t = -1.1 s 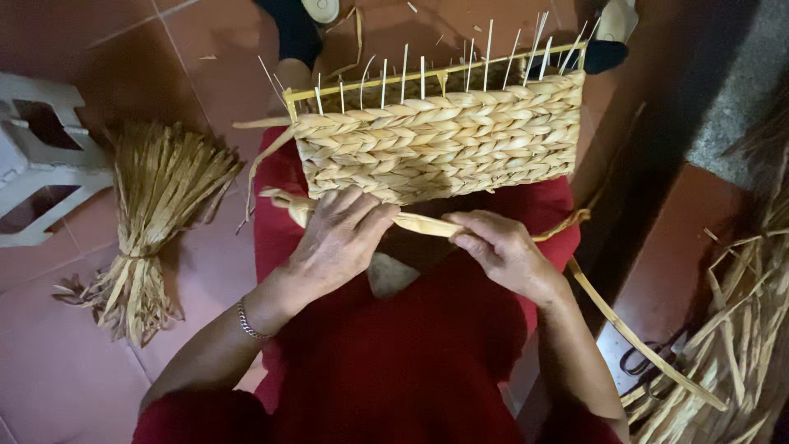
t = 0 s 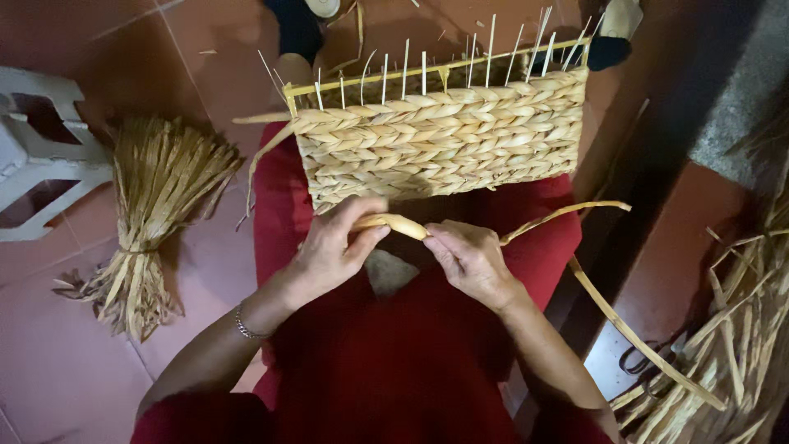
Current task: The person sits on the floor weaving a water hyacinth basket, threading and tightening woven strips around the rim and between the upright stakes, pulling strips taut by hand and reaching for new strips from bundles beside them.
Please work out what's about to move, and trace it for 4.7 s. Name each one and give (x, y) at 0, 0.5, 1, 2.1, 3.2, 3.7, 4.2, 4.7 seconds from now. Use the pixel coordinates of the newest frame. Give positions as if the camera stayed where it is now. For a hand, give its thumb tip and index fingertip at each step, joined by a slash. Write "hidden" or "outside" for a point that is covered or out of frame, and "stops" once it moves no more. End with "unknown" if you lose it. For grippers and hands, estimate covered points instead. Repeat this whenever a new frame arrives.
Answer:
long dried water hyacinth strip: (413, 229) (422, 234) (421, 244) (451, 216) (547, 232) (547, 249) (554, 239) (508, 257)
left hand: (382, 230)/(378, 218) (407, 250)/(407, 248) (415, 256)/(416, 223) (392, 241)/(398, 248) (488, 268)/(480, 290) (449, 303)/(446, 317) (479, 282)/(473, 295) (438, 310)/(437, 319)
right hand: (428, 242)/(429, 230) (435, 227)/(437, 223) (430, 235)/(431, 231) (549, 171)/(543, 185) (716, 135)/(706, 126) (729, 158)/(721, 156) (705, 144)/(703, 145) (624, 175)/(623, 166)

